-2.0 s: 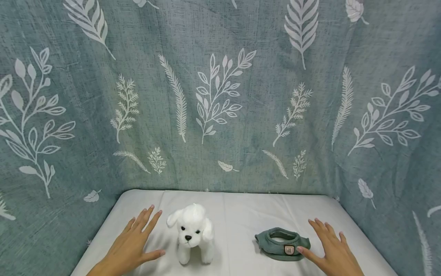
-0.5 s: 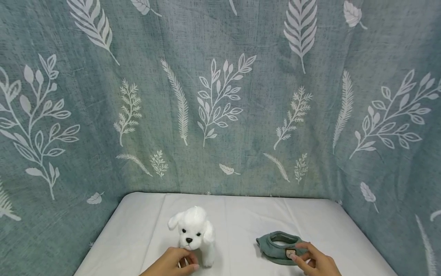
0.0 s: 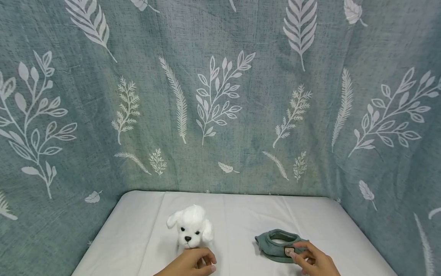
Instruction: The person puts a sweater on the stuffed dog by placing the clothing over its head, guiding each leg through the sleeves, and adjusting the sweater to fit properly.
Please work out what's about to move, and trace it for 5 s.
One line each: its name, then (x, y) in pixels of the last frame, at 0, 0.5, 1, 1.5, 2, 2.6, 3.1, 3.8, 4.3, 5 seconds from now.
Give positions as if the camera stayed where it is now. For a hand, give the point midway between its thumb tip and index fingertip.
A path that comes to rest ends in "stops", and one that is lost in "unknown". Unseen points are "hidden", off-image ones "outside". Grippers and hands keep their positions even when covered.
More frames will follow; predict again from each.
left hand: (220, 260) (237, 258) (250, 251) (260, 243) (270, 239) (278, 237) (281, 239) (279, 242) (280, 240) (278, 236)

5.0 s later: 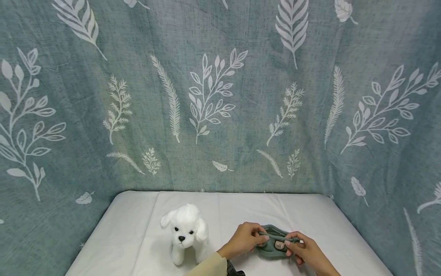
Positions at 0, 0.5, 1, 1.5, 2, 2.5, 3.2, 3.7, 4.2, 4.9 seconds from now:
small green sweater with patch: (275, 243) (272, 240) (271, 235) (270, 230) (268, 225) (265, 219) (252, 214) (241, 209) (228, 207) (213, 208)
left hand: (272, 233) (269, 231) (268, 227) (267, 220) (265, 215) (261, 211) (248, 206) (238, 201) (226, 198) (210, 198)
right hand: (287, 236) (285, 233) (283, 229) (282, 222) (281, 218) (278, 214) (266, 208) (256, 205) (245, 204) (228, 206)

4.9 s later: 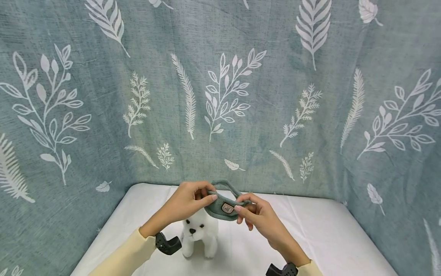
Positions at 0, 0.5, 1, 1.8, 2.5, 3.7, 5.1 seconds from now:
white stuffed dog: (199, 228) (199, 228) (199, 228) (199, 228) (199, 228) (199, 228) (208, 220)
small green sweater with patch: (225, 204) (212, 204) (202, 204) (197, 211) (196, 215) (199, 227) (203, 233)
left hand: (223, 194) (210, 193) (201, 193) (196, 198) (195, 201) (201, 209) (198, 216)
right hand: (240, 203) (227, 202) (217, 201) (211, 206) (209, 205) (212, 207) (220, 212)

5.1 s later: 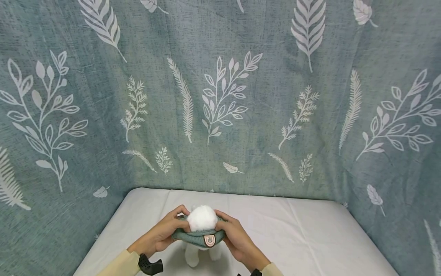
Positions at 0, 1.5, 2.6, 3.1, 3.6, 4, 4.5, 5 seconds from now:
small green sweater with patch: (202, 237) (204, 235) (204, 238) (203, 240) (204, 240) (203, 246) stops
right hand: (218, 216) (221, 219) (220, 218) (219, 222) (218, 222) stops

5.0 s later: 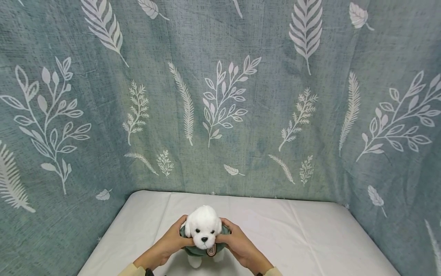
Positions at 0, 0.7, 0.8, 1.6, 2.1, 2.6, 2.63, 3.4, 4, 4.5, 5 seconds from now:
white stuffed dog: (204, 234) (203, 234) (204, 234) (204, 235) (206, 231) (208, 230) (208, 230) (212, 239) stops
small green sweater with patch: (204, 251) (204, 252) (204, 252) (204, 251) (206, 245) (209, 234) (209, 233) (214, 228) stops
left hand: (204, 226) (202, 227) (203, 228) (205, 225) (207, 222) (210, 218) (210, 219) (215, 223) stops

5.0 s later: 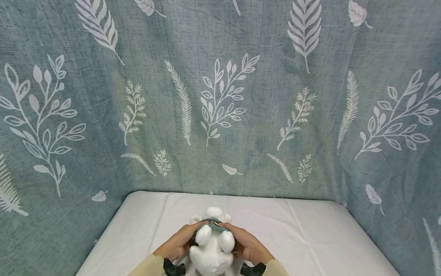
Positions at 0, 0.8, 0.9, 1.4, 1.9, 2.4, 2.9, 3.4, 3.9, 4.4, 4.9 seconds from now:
white stuffed dog: (212, 242) (211, 242) (211, 242) (212, 244) (212, 247) (212, 249) stops
small green sweater with patch: (214, 225) (213, 225) (213, 225) (219, 225) (221, 223) (221, 225) (225, 227) (225, 232) (227, 234) (225, 236) (226, 237)
left hand: (214, 222) (203, 222) (202, 220) (217, 228) (227, 232) (229, 233) (225, 230) (225, 227) (229, 229) (228, 233) (223, 233)
right hand: (223, 226) (235, 224) (236, 224) (233, 229) (231, 228) (234, 226) (236, 232) (235, 230) (241, 229) (236, 229) (238, 239)

